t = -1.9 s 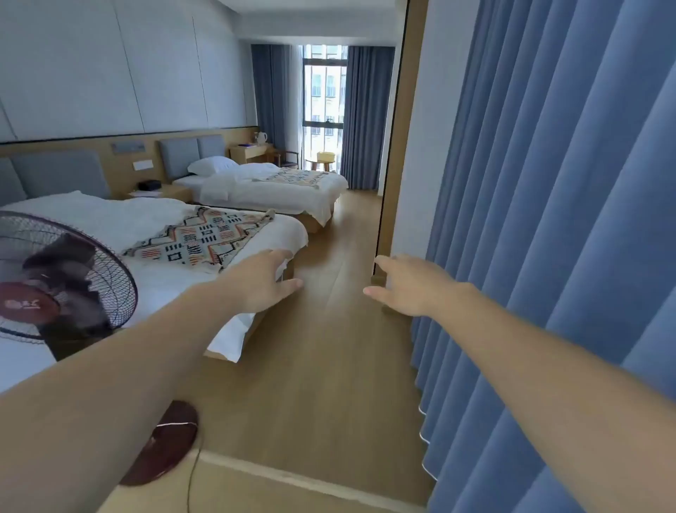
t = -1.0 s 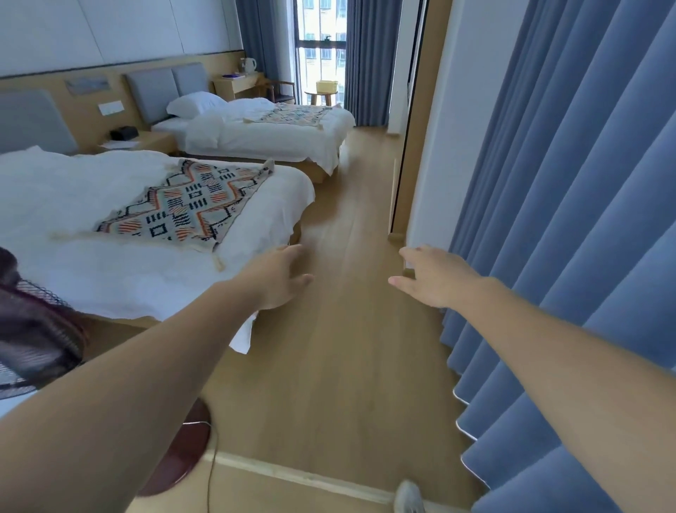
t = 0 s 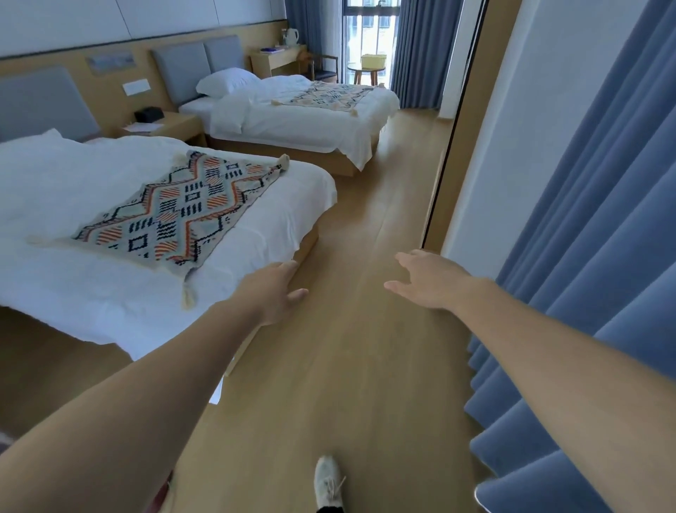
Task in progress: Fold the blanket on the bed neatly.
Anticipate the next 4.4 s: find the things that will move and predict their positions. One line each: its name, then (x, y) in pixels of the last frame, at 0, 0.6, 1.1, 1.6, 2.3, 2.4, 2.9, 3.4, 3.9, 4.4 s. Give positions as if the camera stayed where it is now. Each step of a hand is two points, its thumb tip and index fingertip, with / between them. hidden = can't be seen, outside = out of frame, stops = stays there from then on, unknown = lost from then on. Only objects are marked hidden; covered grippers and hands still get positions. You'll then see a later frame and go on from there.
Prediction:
left hand: (307, 288)/(295, 258) (302, 214)/(295, 199) (315, 184)/(307, 174) (321, 164)/(310, 156) (293, 148)/(283, 144) (290, 146)/(279, 144) (286, 135)/(274, 136) (256, 138)/(246, 141) (230, 163)/(219, 165) (216, 175)/(204, 177)
right hand: (385, 281)/(398, 261) (355, 203)/(367, 196) (353, 178)/(359, 173) (349, 155)/(352, 153) (317, 134)/(317, 131) (312, 132)/(313, 130) (298, 120)/(296, 121) (272, 126)/(270, 128) (242, 155)/(236, 156) (220, 170)/(213, 166)

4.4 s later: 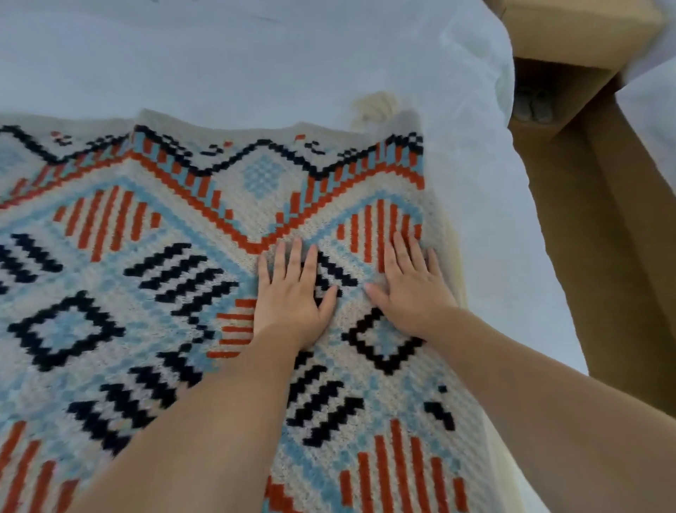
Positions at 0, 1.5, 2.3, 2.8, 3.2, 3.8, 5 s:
patterned knit blanket with tassels: (180, 317) (203, 315) (54, 456) outside outside outside hidden
left hand: (332, 280)/(309, 241) (313, 226)/(342, 186) (268, 458)/(253, 486) outside outside outside unknown
right hand: (364, 278)/(388, 234) (461, 274)/(451, 281) (592, 460)/(539, 437) outside outside outside unknown

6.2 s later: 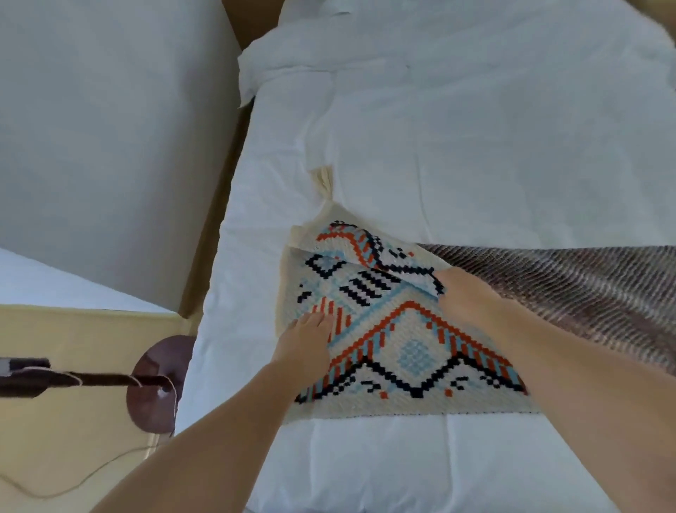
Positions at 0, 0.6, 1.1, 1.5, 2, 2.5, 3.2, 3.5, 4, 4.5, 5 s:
patterned knit blanket with tassels: (475, 312) (457, 324) (470, 320) (484, 319) (477, 324) (483, 326) (467, 317) (458, 335) stops
left hand: (318, 339)/(330, 306) (349, 270)/(381, 245) (340, 272)/(344, 275) (289, 312)/(291, 321) (275, 403)/(279, 405) (321, 418)/(323, 385) (487, 395)/(497, 368) (491, 416)/(502, 386) (590, 411)/(561, 369) (646, 372)/(609, 340) outside
right hand: (439, 293)/(435, 287) (415, 292)/(410, 301) (426, 330)/(410, 322) (421, 351)/(396, 335) (417, 402)/(394, 394) (436, 423)/(409, 395) (608, 409)/(593, 374) (625, 422)/(596, 387) (613, 394)/(603, 363) (651, 349)/(638, 318) outside

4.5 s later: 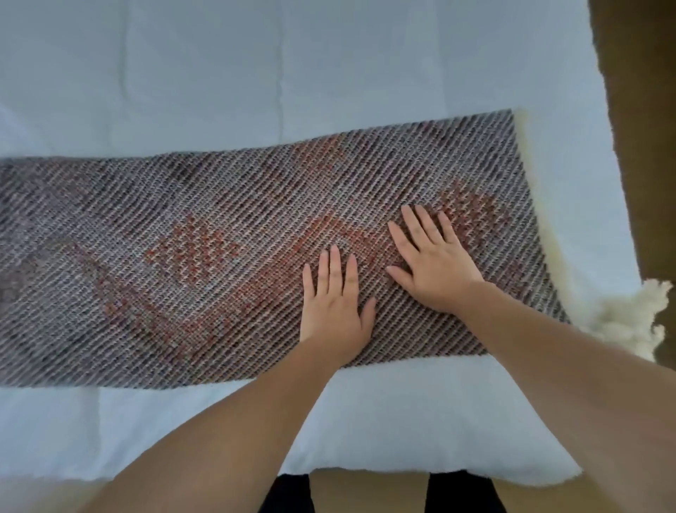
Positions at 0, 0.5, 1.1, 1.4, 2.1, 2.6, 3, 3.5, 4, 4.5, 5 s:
patterned knit blanket with tassels: (211, 264) (211, 264) (228, 265) (234, 267) (114, 301) (20, 351) outside outside outside outside outside
left hand: (370, 292)/(345, 253) (573, 276)/(510, 241) (468, 296)/(459, 269) (404, 307)/(407, 302) outside outside unknown
right hand: (387, 261)/(393, 219) (499, 194)/(480, 166) (523, 144)/(492, 138) (518, 97)/(478, 107) outside unknown

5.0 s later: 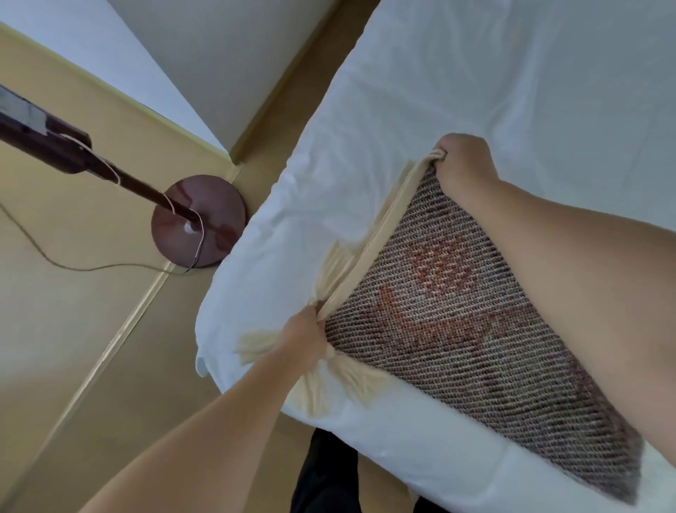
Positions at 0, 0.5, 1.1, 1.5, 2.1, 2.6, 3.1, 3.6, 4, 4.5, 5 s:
patterned knit blanket with tassels: (465, 323) (459, 303) (483, 309) (483, 309) (483, 309) (483, 309) (503, 323) (476, 308) (452, 285) (432, 276) (432, 277)
left hand: (318, 316)/(316, 312) (323, 316)/(325, 271) (453, 287)/(432, 248) (522, 311)/(501, 268) (533, 335)/(514, 294) (549, 390)/(532, 344) (547, 409)/(530, 365) (493, 365)/(480, 327) (384, 295)/(382, 282) (353, 277)/(355, 252) (432, 210)/(436, 177)
right hand: (451, 154)/(441, 162) (413, 174)/(420, 147) (480, 244)/(501, 212) (581, 286)/(606, 262) (567, 358)/(596, 341) (602, 408)/(638, 394) (649, 338)/(644, 327) (528, 260)/(533, 254) (439, 217)/(447, 210) (405, 185)/(411, 190) (444, 211)/(469, 190)

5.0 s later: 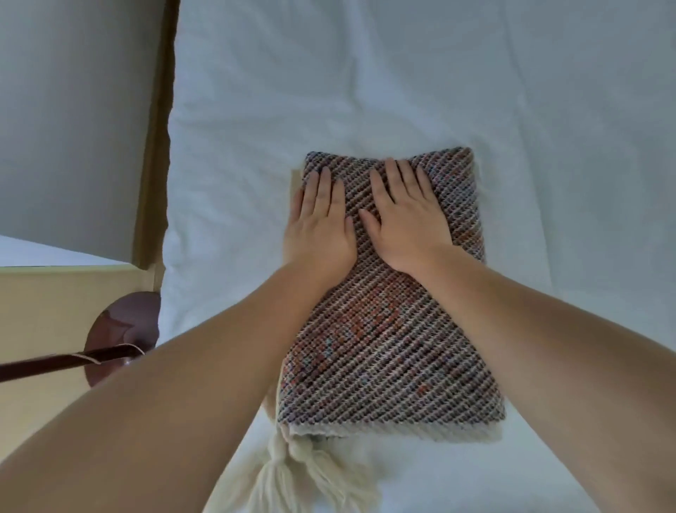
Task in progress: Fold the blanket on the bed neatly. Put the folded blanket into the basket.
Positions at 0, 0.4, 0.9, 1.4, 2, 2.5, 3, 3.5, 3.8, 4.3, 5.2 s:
patterned knit blanket with tassels: (386, 288) (386, 288) (386, 288) (386, 288) (396, 307) hidden hidden hidden hidden hidden hidden
left hand: (347, 212)/(333, 173) (348, 203)/(321, 171) (355, 283)/(320, 246) (358, 325)/(315, 286) (342, 266)/(328, 260) unknown
right hand: (362, 206)/(376, 167) (411, 201)/(441, 164) (413, 281)/(439, 240) (418, 363)/(441, 317) (449, 288)/(458, 271) unknown

